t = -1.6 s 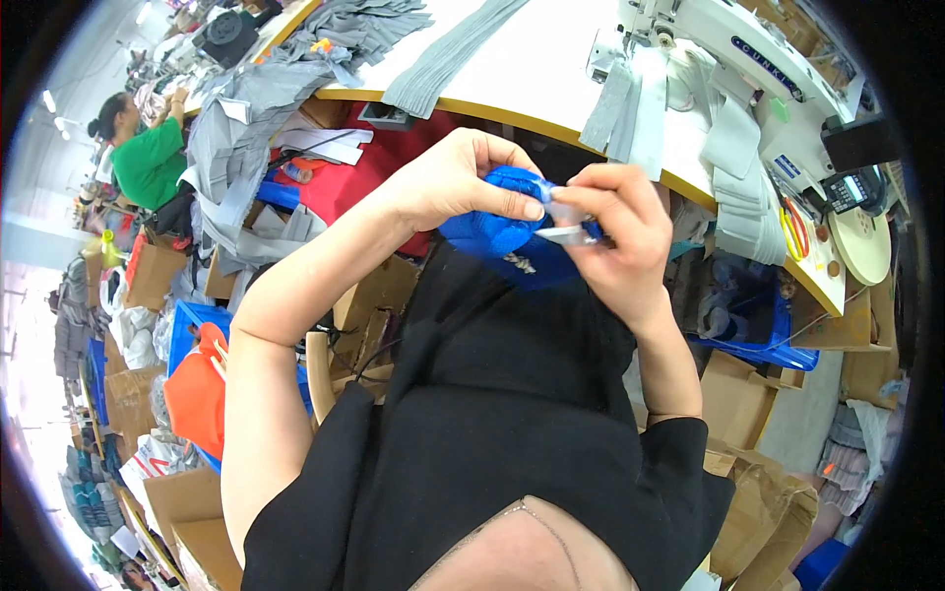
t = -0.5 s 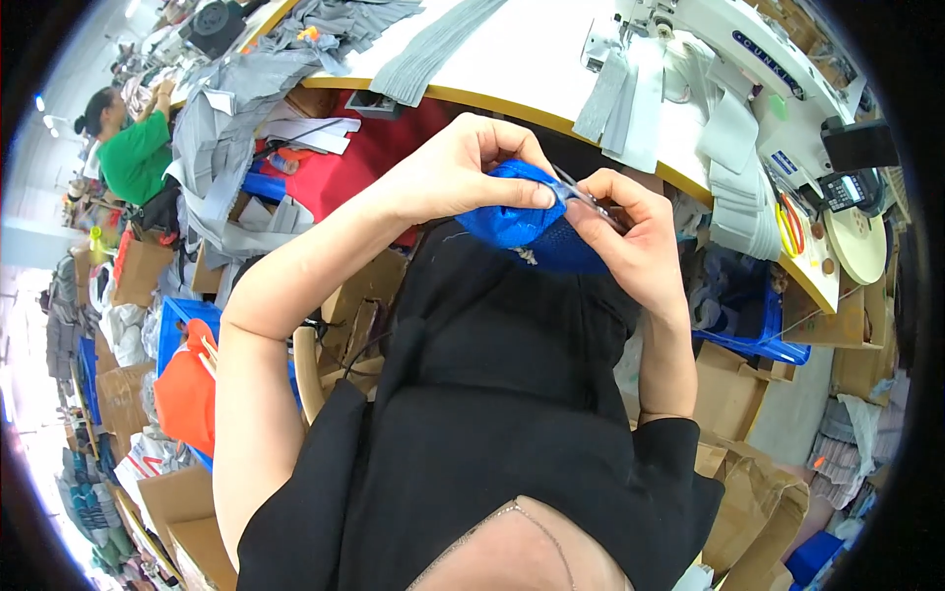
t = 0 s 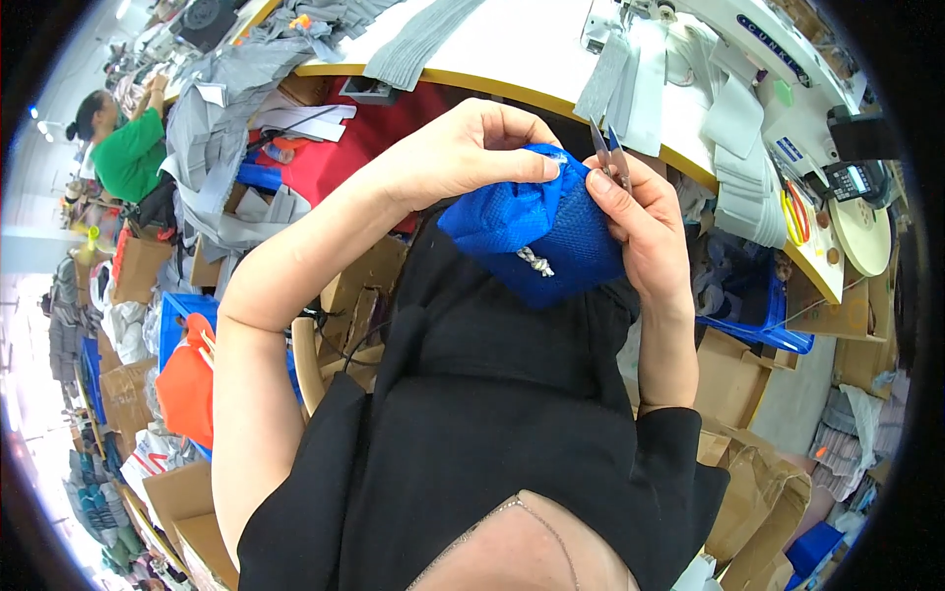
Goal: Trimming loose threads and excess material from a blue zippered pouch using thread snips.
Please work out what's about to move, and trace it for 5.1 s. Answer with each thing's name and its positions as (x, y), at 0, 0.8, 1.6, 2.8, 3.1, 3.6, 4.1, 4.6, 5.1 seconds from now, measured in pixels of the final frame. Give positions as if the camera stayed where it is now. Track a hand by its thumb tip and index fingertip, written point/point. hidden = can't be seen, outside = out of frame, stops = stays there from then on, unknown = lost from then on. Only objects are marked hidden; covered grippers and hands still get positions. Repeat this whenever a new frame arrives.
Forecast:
blue zippered pouch: (537, 229) (514, 217) (502, 223) (507, 204) (493, 210) (505, 195) (517, 196) stops
metal thread snips: (611, 158) (578, 203) (581, 198) (594, 181) (586, 159) (593, 210) (614, 184) (576, 182) (573, 182)
left hand: (557, 173)/(562, 170) (545, 205)/(561, 184) (550, 196)/(557, 185) (536, 165)/(540, 150) (519, 157)/(528, 148) (536, 173)/(531, 161) stops
right hand: (598, 177)/(581, 178) (573, 199)/(593, 183) (572, 199)/(589, 187) (565, 170)/(578, 191) (552, 166)/(554, 181) (557, 188)/(566, 188) (580, 178)/(608, 160) (558, 192)/(583, 152) (561, 190)/(583, 154)

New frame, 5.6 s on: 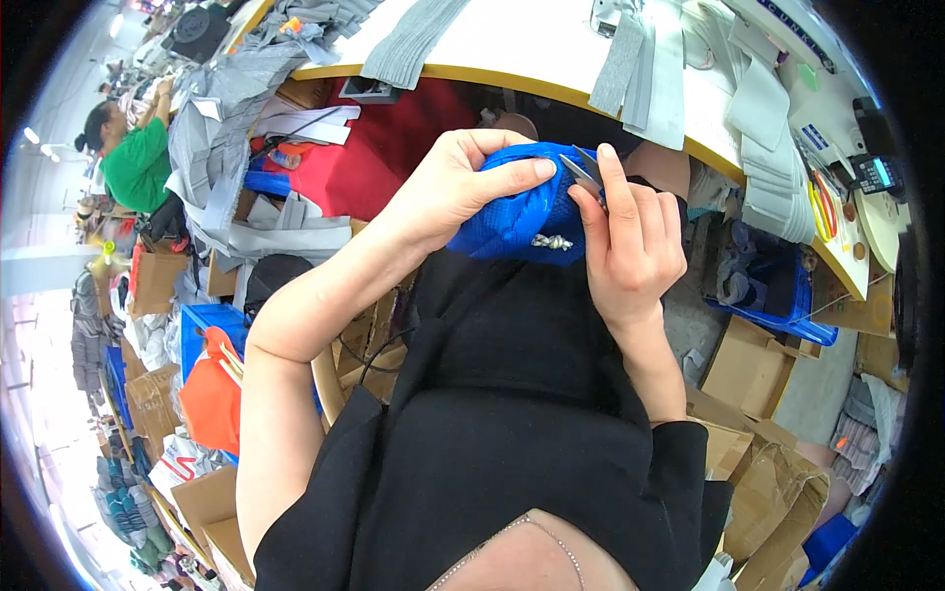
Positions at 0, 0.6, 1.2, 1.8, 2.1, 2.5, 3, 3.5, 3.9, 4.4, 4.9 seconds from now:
blue zippered pouch: (524, 213) (523, 217) (517, 190) (518, 226) (527, 228) (525, 222) (536, 241) (527, 239) (526, 233) (522, 245) (529, 229)
metal thread snips: (591, 180) (602, 181) (556, 225) (587, 182) (609, 175) (608, 187) (620, 182) (607, 202) (586, 193) (605, 161) (609, 168)
left hand: (549, 169)/(551, 168) (544, 164)/(549, 163) (544, 210)/(551, 193) (551, 201)/(542, 195) (551, 191)/(543, 180) (546, 181)/(548, 165) (547, 188)/(556, 180) (546, 198)/(546, 199) (552, 196)/(545, 199) (549, 187)/(547, 199) (542, 186)/(541, 193)
right hand: (582, 190)/(606, 147) (577, 198)/(598, 161) (582, 209)/(582, 183) (568, 203)/(566, 181) (577, 197)/(576, 185) (582, 194)/(578, 183) (584, 205)/(579, 196) (569, 219)/(583, 215) (568, 201)/(576, 200) (581, 179)/(577, 194) (583, 184)/(582, 191)

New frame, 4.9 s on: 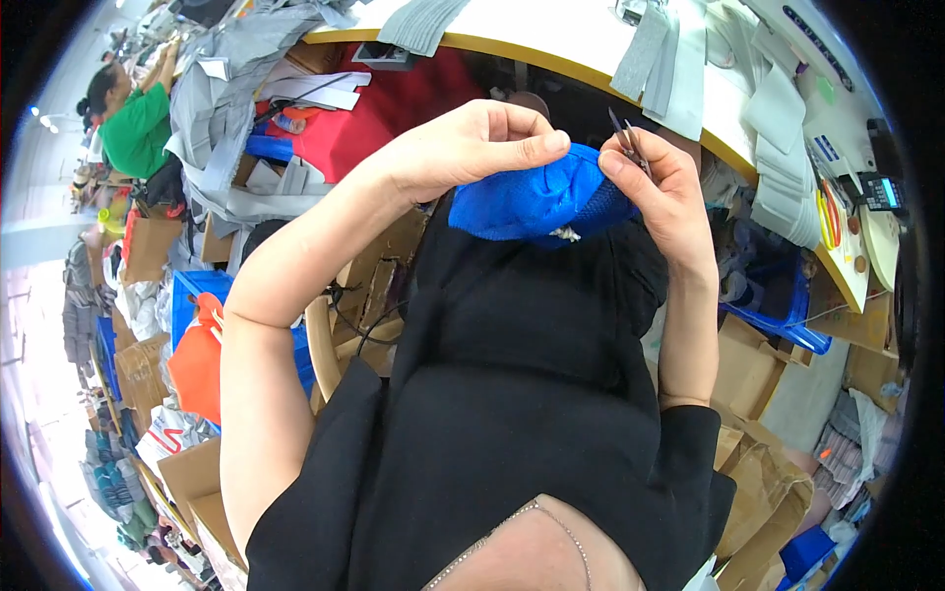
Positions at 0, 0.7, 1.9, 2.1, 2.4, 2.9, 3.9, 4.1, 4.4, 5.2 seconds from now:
blue zippered pouch: (546, 199) (545, 112) (540, 174) (543, 170) (552, 168) (539, 176) (546, 184) (547, 181) (550, 178) (568, 186)
metal thread snips: (631, 146) (654, 139) (601, 91) (601, 96) (611, 105) (634, 111) (607, 156) (584, 161) (600, 154) (658, 112)
left hand: (564, 156)/(561, 165) (467, 105)/(504, 46) (539, 121)/(533, 104) (543, 116)/(533, 104) (552, 122)/(543, 107) (552, 111)/(554, 117) (570, 146)/(569, 131) (571, 151)/(567, 135) (569, 140)/(564, 126) (574, 120)/(576, 102)
right hand: (604, 159)/(601, 167) (663, 98)/(642, 97) (569, 122)/(570, 100) (565, 121)/(573, 108) (577, 120)/(583, 110) (601, 125)/(596, 102) (604, 156)/(616, 127) (602, 155)/(612, 135) (600, 150)/(615, 128) (607, 135)/(621, 129)

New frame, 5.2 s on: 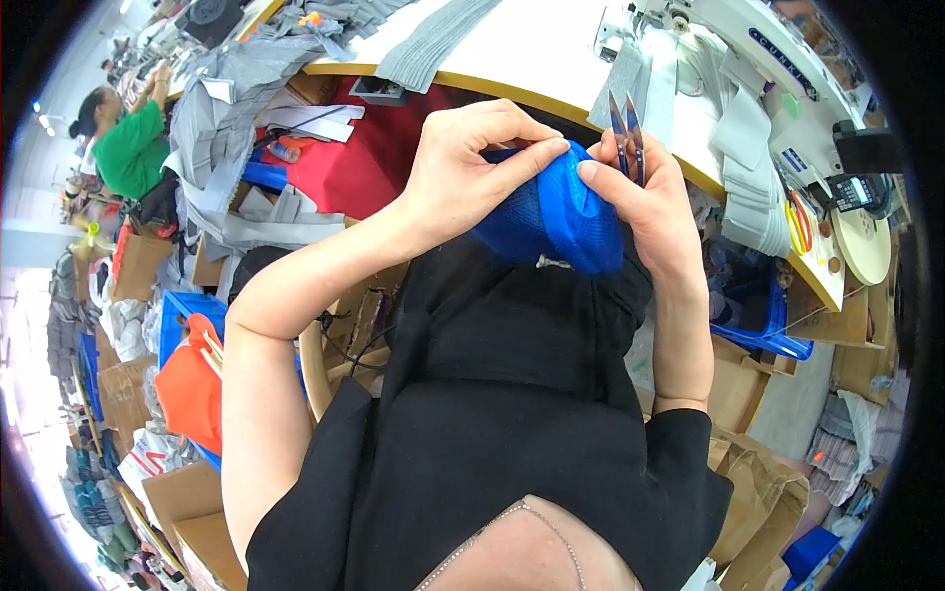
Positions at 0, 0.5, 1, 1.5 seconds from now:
metal thread snips: (629, 142) (647, 149) (615, 154) (623, 138)
left hand: (556, 152)/(557, 137) (564, 168)/(561, 152) (554, 177)/(550, 178) (543, 135)/(545, 147)
right hand: (584, 164)/(597, 159) (595, 159)/(619, 163) (586, 173)/(582, 180) (594, 156)/(588, 165)

